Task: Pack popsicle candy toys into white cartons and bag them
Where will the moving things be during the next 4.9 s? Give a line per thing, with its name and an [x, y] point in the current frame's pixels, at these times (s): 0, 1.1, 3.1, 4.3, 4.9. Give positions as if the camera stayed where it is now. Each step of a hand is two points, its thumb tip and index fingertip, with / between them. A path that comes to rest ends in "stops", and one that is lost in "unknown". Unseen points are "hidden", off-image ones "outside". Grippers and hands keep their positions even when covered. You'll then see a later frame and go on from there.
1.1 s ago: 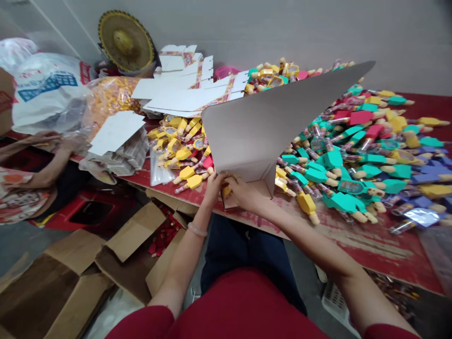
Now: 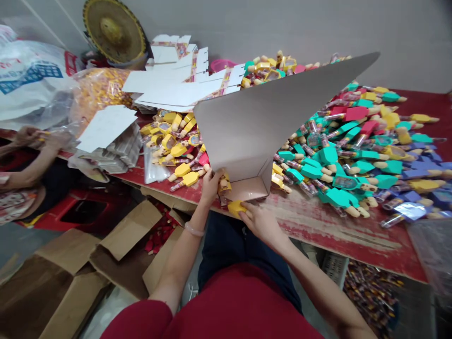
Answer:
yellow popsicle candy toy: [237, 208] hidden [229, 188] stops
green popsicle candy toy: hidden [293, 174] [300, 178] hidden [237, 176]
green popsicle candy toy: hidden hidden [333, 196] [333, 196] [314, 197]
right hand: [253, 212]/[252, 205] [234, 187]/[232, 178] [308, 189]/[314, 177] unknown

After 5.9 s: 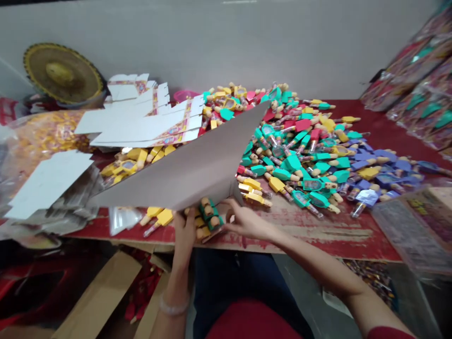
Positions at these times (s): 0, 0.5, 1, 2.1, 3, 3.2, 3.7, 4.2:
printed carton with white lid: [205, 184] [195, 193] [199, 183] [207, 172] [211, 182] [212, 184] [214, 178] [212, 176]
red popsicle candy toy: hidden hidden [244, 165] [229, 187] [224, 187] [234, 190] [227, 195] hidden
red popsicle candy toy: hidden hidden hidden [274, 204] [274, 204] [274, 204] [273, 201] [243, 201]
left hand: [204, 206]/[199, 206] [202, 202]/[191, 199] [201, 199]/[195, 200] [206, 192]/[200, 191] unknown
right hand: [238, 216]/[233, 201] [231, 131]/[240, 120] [259, 171]/[258, 163] [234, 185]/[241, 187] [233, 186]/[239, 186] [238, 187]/[245, 188] [278, 192]/[289, 186] [256, 208]/[262, 200]

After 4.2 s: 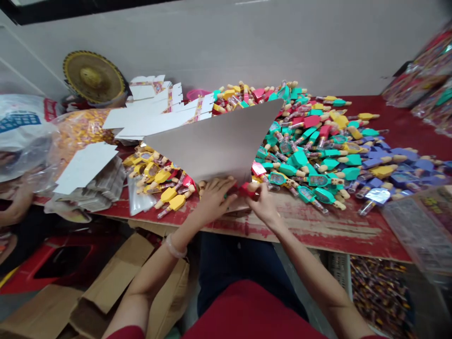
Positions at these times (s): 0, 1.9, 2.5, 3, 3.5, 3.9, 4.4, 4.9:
printed carton with white lid: [219, 165] [214, 160] [215, 159] [214, 160] [213, 156] [212, 156] [215, 148] [208, 162]
red popsicle candy toy: [246, 189] [244, 206] [236, 193] hidden hidden hidden hidden hidden
red popsicle candy toy: hidden hidden hidden [244, 187] [245, 178] hidden hidden hidden
left hand: [248, 194]/[250, 181] [245, 191]/[250, 193] [250, 199]/[247, 192] [241, 189]/[244, 183] [255, 185]/[256, 176] [255, 176]/[252, 177] [250, 164]/[249, 167] [248, 167]/[245, 168]
right hand: [259, 196]/[265, 190] [260, 210]/[252, 204] [248, 202]/[248, 196] [260, 189]/[256, 182] [255, 184]/[251, 180] [254, 180]/[247, 176] [354, 180]/[359, 173] [376, 206]/[384, 207]

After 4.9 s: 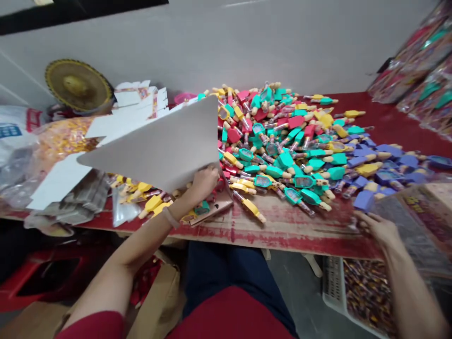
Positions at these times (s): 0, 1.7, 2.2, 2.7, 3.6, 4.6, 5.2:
purple popsicle candy toy: [363, 202] [213, 197] [209, 202] stops
red popsicle candy toy: hidden hidden hidden [226, 176] [223, 197] hidden hidden
left hand: [229, 173]/[228, 174] [197, 190]/[185, 183] [194, 192]/[188, 187] [184, 199]/[179, 198] [188, 197]/[181, 193] [230, 182]/[233, 186] [243, 189]/[246, 188]
right hand: [361, 207]/[369, 208] [235, 202]/[231, 192] [250, 177]/[249, 175] [239, 180]/[240, 178] [241, 196]/[235, 192] [256, 172]/[258, 171] [240, 212]/[242, 200]

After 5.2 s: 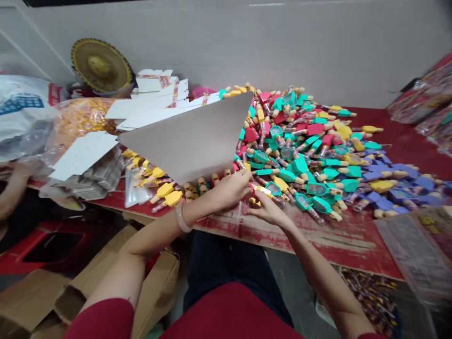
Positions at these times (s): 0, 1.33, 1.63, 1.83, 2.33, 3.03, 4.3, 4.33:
printed carton with white lid: [208, 165] [208, 186] [230, 216] [217, 206] [212, 192] [210, 190] [257, 212] [257, 212]
left hand: [262, 185]/[264, 184] [155, 180]/[178, 188] [205, 236]/[199, 218] [218, 237]/[217, 239] [207, 215]/[206, 215] [187, 193]/[193, 192] unknown
right hand: [254, 207]/[256, 196] [246, 193]/[246, 182] unknown

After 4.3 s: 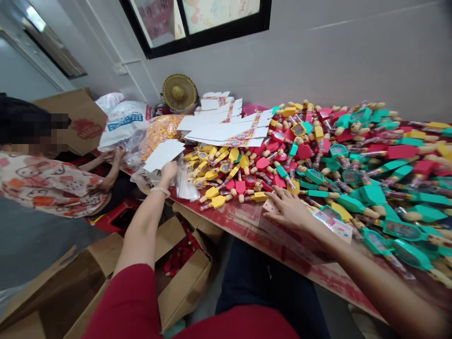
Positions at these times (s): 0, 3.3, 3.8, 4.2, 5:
printed carton with white lid: [307, 231] [291, 237] [293, 235] [294, 281] [279, 224]
clear plastic bag: hidden [286, 244] [283, 239] [298, 266] [277, 248]
right hand: [277, 211]/[277, 192] [345, 253]/[342, 259] [342, 260]/[339, 256] [389, 223]/[387, 236] [339, 330]/outside

